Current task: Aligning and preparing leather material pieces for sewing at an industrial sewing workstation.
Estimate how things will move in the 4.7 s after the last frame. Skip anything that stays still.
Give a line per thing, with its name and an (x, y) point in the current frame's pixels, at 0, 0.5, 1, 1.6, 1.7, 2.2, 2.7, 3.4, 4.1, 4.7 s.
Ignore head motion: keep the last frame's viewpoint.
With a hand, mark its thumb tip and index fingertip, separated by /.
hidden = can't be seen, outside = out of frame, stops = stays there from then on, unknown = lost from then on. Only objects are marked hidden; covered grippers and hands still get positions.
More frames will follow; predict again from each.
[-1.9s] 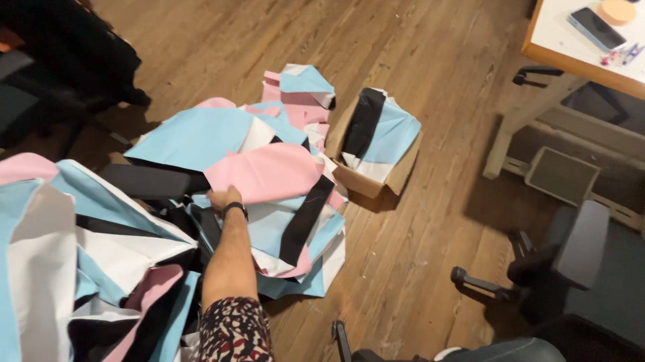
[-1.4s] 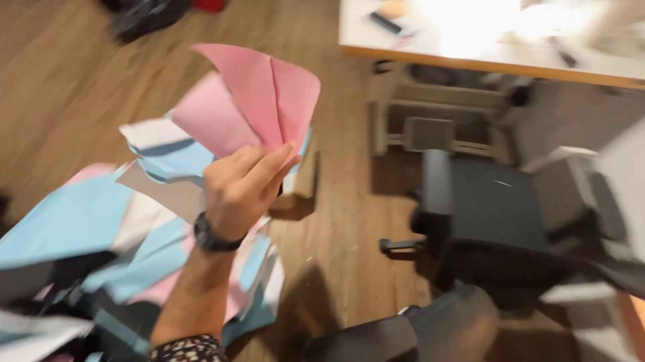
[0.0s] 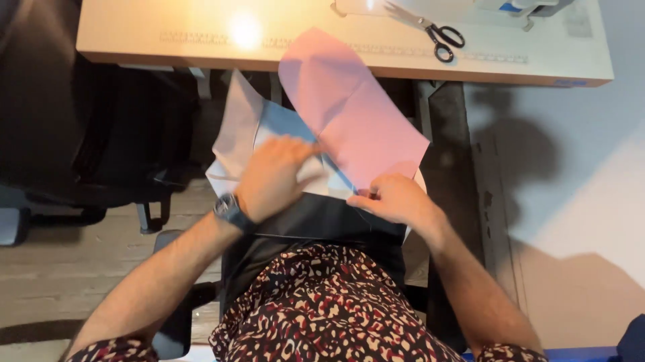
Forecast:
pink leather sheet: (348, 111) (333, 121) (339, 134) (283, 166) (273, 165) (309, 177) (311, 168) (293, 182) (277, 170) (293, 162)
blue and white leather panel with black strip: (292, 176) (275, 181) (273, 185) (233, 199) (248, 244) (239, 200) (269, 215) (195, 162) (376, 145) (386, 144)
left hand: (317, 175)/(315, 145) (280, 231)/(283, 210) (226, 241)/(230, 223) (222, 245)/(227, 230) (223, 251)/(226, 238) (210, 231)/(204, 202) (252, 153)/(260, 148) (234, 219)/(241, 210) (186, 164)/(222, 151) (257, 245)/(264, 222)
right hand: (351, 202)/(371, 213) (565, 125)/(551, 133) (381, 114)/(386, 100) (295, 208)/(287, 210) (292, 223)/(278, 222) (326, 232)/(319, 232) (388, 206)/(385, 201) (396, 207)/(395, 159) (389, 236)/(390, 211) (381, 222)/(391, 213)

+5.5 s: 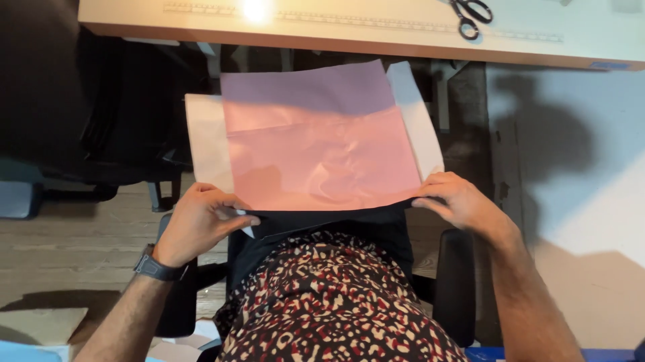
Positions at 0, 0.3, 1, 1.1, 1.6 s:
pink leather sheet: (317, 141) (313, 145) (307, 146) (306, 146) (294, 149)
blue and white leather panel with black strip: (333, 219) (288, 221) (273, 224) (274, 222) (262, 226)
left hand: (255, 224)/(247, 214) (256, 225)/(254, 206) (255, 224)/(248, 204) (258, 224)/(251, 200) (255, 234)/(258, 200)
right hand: (420, 208)/(418, 196) (409, 207)/(411, 190) (295, 220)/(293, 214) (298, 219)/(298, 213) (270, 230)/(266, 217)

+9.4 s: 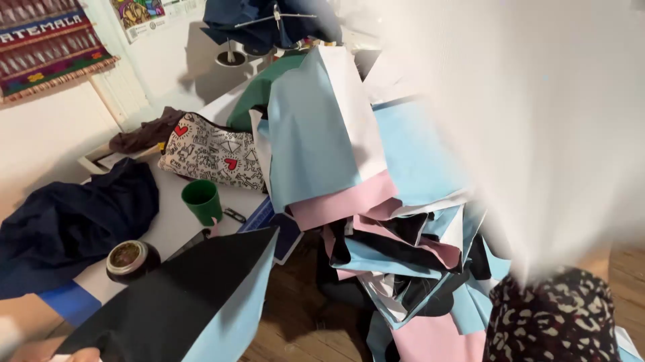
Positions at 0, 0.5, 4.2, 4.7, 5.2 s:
blue and white leather panel with black strip: (187, 310) (193, 313) hidden hidden outside
sewn blue, white, pink and black leather piece: (383, 153) (414, 89) hidden hidden hidden
mate cup with metal rim: (131, 261) (131, 261) outside (194, 230) hidden

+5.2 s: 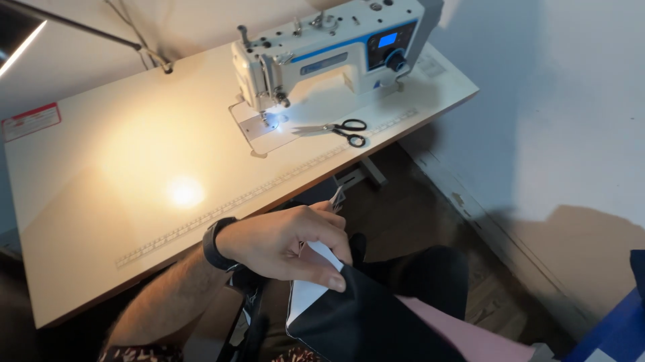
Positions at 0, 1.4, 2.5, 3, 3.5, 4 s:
pink leather sheet: (459, 332) outside outside outside outside outside
blue and white leather panel with black strip: (358, 317) outside outside outside outside outside
left hand: (332, 281)/(338, 269) outside outside outside outside outside
right hand: (473, 278)/(507, 210) outside outside outside outside outside

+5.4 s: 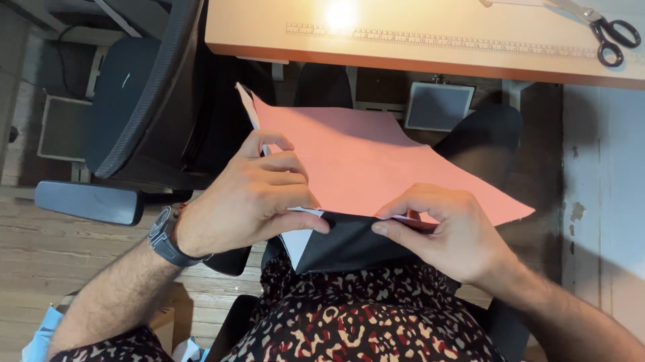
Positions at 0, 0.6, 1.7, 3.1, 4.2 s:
pink leather sheet: (378, 166) (377, 167) (368, 169) (378, 121) outside
blue and white leather panel with black strip: (348, 243) (338, 242) (344, 250) (367, 192) (383, 76)
left hand: (323, 234)/(311, 212) (324, 233)/(320, 211) (332, 245)/(329, 207) (337, 114)/(313, 108) (472, 55)/(483, 18)
right hand: (383, 229)/(384, 217) (384, 238)/(384, 228) (385, 245)/(383, 235) (385, 161)/(383, 151) (447, 99)/(441, 100)

